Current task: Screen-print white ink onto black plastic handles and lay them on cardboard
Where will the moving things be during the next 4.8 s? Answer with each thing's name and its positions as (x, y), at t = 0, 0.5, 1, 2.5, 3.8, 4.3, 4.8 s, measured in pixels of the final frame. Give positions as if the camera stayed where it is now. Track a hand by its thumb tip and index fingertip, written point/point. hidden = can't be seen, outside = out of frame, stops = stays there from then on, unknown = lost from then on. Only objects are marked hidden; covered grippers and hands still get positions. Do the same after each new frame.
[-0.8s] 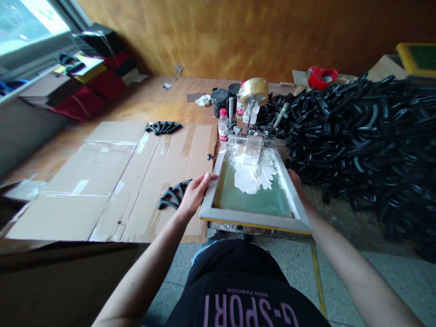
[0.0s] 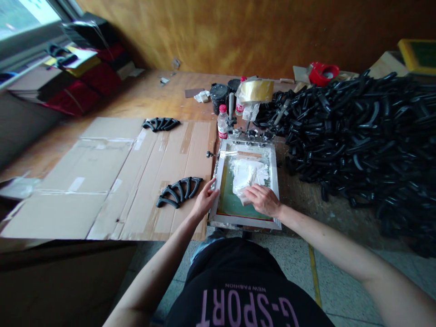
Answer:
yellow-edged screen printing frame: (245, 183) (264, 168) (268, 135) stops
ink-covered squeegee: (245, 193) (256, 131) stops
row of black plastic handles: (179, 192) (179, 192) (179, 192) (160, 179) (155, 140) stops
black plastic handle: hidden hidden (245, 182) (190, 179) (193, 186) stops
left hand: (219, 190)/(215, 180) (199, 149)/(216, 155) (242, 194)/(245, 197) (180, 189)/(175, 181) (161, 168)/(151, 159) unknown
right hand: (251, 194)/(245, 195) (291, 134)/(289, 132) (250, 186)/(254, 187) (178, 190)/(181, 185) (192, 181)/(192, 176) (314, 165)/(316, 158) (304, 177)/(301, 172)

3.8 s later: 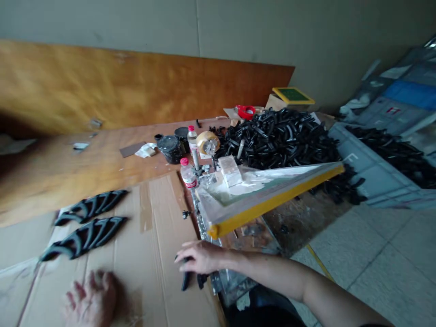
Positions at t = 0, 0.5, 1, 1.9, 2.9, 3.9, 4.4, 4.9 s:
yellow-edged screen printing frame: (262, 191) (262, 191) (262, 191) (264, 225) (249, 230) (249, 170) (249, 170) (264, 235)
ink-covered squeegee: (230, 172) (230, 172) (230, 172) (230, 172) (238, 208) (221, 160) stops
black plastic handle: hidden hidden hidden hidden hidden (213, 260) (208, 282) (208, 282)
right hand: (182, 269)/(177, 261) (278, 178)/(275, 172) (277, 190)/(273, 188) unknown

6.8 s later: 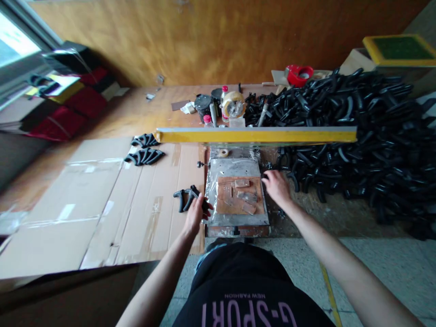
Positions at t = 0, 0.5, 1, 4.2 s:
yellow-edged screen printing frame: (253, 137) (253, 137) (243, 189) (241, 192)
black plastic handle: (198, 194) (174, 203) stops
black plastic handle: (266, 176) (253, 183) hidden (181, 196)
left hand: (201, 195)/(206, 201) (184, 189)/(181, 198) (194, 177)/(206, 179) (200, 188)/(207, 185)
right hand: (264, 183)/(264, 179) (259, 186)/(253, 180) (270, 178)/(269, 176) (268, 174)/(263, 174)

